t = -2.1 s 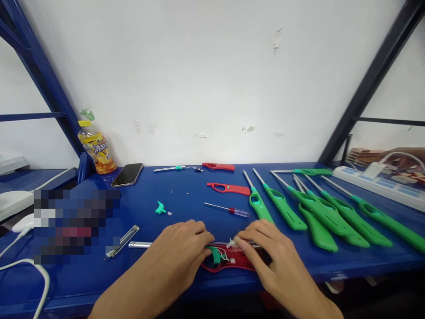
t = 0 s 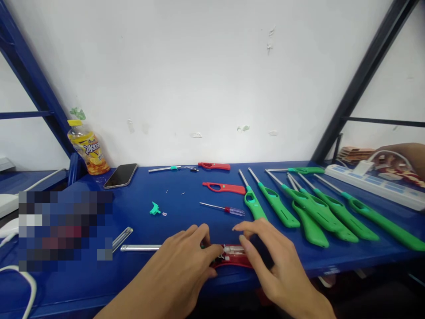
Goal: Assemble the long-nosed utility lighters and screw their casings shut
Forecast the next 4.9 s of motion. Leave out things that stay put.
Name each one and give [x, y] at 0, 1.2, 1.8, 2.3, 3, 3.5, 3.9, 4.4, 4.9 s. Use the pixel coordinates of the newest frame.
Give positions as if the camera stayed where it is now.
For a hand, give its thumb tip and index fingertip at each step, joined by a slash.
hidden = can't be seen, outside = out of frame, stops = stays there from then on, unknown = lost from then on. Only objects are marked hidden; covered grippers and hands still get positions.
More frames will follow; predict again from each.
red long-nosed lighter: [218, 258] [216, 249] [215, 247] [215, 249] [198, 250] stops
red casing half: [224, 188] [224, 188] [224, 188] [224, 188] [219, 188] [215, 186] [218, 230] [219, 247] [218, 250]
left hand: [205, 263]/[219, 259] [209, 257]/[220, 259] [211, 258]/[223, 255] [207, 256]/[221, 249] [179, 227]/[190, 225] [173, 221]/[185, 213] [179, 222]/[193, 205] [183, 241]/[190, 247] [183, 241]/[188, 250]
right hand: [246, 240]/[234, 234] [249, 239]/[239, 248] [256, 230]/[244, 239] [255, 220]/[245, 215] [229, 195]/[228, 190] [227, 192]/[224, 188] [237, 240]/[220, 228] [236, 254]/[224, 248] [237, 263]/[221, 248]

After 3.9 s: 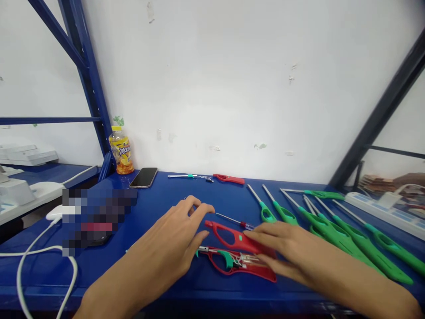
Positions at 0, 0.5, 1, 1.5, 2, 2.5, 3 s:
red casing half: [240, 240] [240, 258] [239, 260] [238, 260] [239, 261] stops
left hand: [204, 227]/[217, 214] [203, 247]/[209, 255] [202, 247]/[206, 258] [200, 248]/[205, 261] [200, 247]/[205, 260] [201, 246]/[205, 256] [192, 251]/[197, 251]
right hand: [256, 254]/[239, 240] [254, 270]/[241, 261] [256, 278]/[239, 261] [255, 277]/[241, 263] [254, 274]/[241, 265] [254, 274]/[250, 277] [253, 271]/[239, 258]

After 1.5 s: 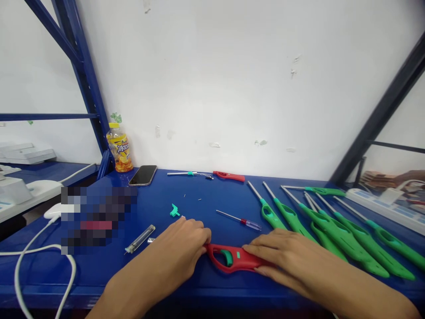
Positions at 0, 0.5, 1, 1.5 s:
left hand: [201, 246]/[205, 258] [200, 245]/[206, 258] [201, 243]/[206, 254] [193, 248]/[198, 249]
right hand: [256, 274]/[241, 260] [255, 271]/[241, 262] [255, 271]/[251, 274] [254, 268]/[240, 255]

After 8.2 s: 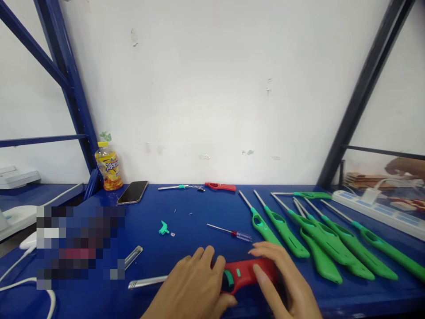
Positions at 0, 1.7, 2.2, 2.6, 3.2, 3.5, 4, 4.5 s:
red long-nosed lighter: [228, 278] [209, 263] stops
red casing half: [246, 272] [219, 262] stops
tiny screw: [191, 214] [196, 213] [198, 214] [205, 219] [224, 232] [228, 234] [227, 237] [226, 241]
left hand: [226, 296]/[222, 270] [179, 272]/[209, 255] [203, 272]/[209, 252] [200, 266]/[208, 253] stops
right hand: [261, 266]/[255, 258] [194, 213]/[194, 206] [196, 214]/[196, 207] unknown

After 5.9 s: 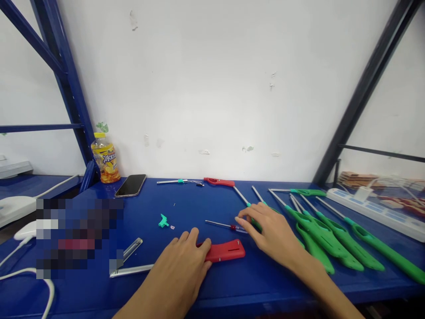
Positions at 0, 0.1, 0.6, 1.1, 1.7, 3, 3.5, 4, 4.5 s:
red long-nosed lighter: [212, 253] [212, 254] [183, 262] [185, 260] stops
red casing half: [218, 252] [218, 252] [223, 248] stops
small screwdriver with purple and red handle: [230, 227] [232, 227] [250, 204] [258, 214] [255, 215] [255, 216] [256, 217] stops
left hand: [203, 256]/[210, 243] [203, 256]/[210, 242] [234, 259]/[237, 234] [229, 255]/[239, 242] stops
right hand: [238, 220]/[237, 224] [239, 224]/[238, 221] [256, 200]/[256, 195] [251, 203]/[246, 194] [249, 202]/[245, 194] [250, 205]/[246, 196] [251, 205]/[245, 196] [250, 206]/[244, 197] [245, 210]/[241, 200]

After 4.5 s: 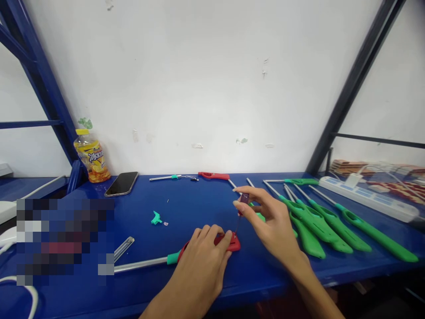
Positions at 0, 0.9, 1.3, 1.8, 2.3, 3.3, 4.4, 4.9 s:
small screwdriver with purple and red handle: [240, 214] [241, 214] [241, 215] [242, 214] [243, 211] [248, 231] [248, 230] [251, 224]
right hand: [237, 203]/[233, 193] [235, 204]/[236, 197] [233, 204]/[234, 196] [235, 205]/[232, 188] [244, 202]/[237, 185] [238, 233]/[240, 238] [240, 230]/[240, 236] [245, 225]/[244, 233]

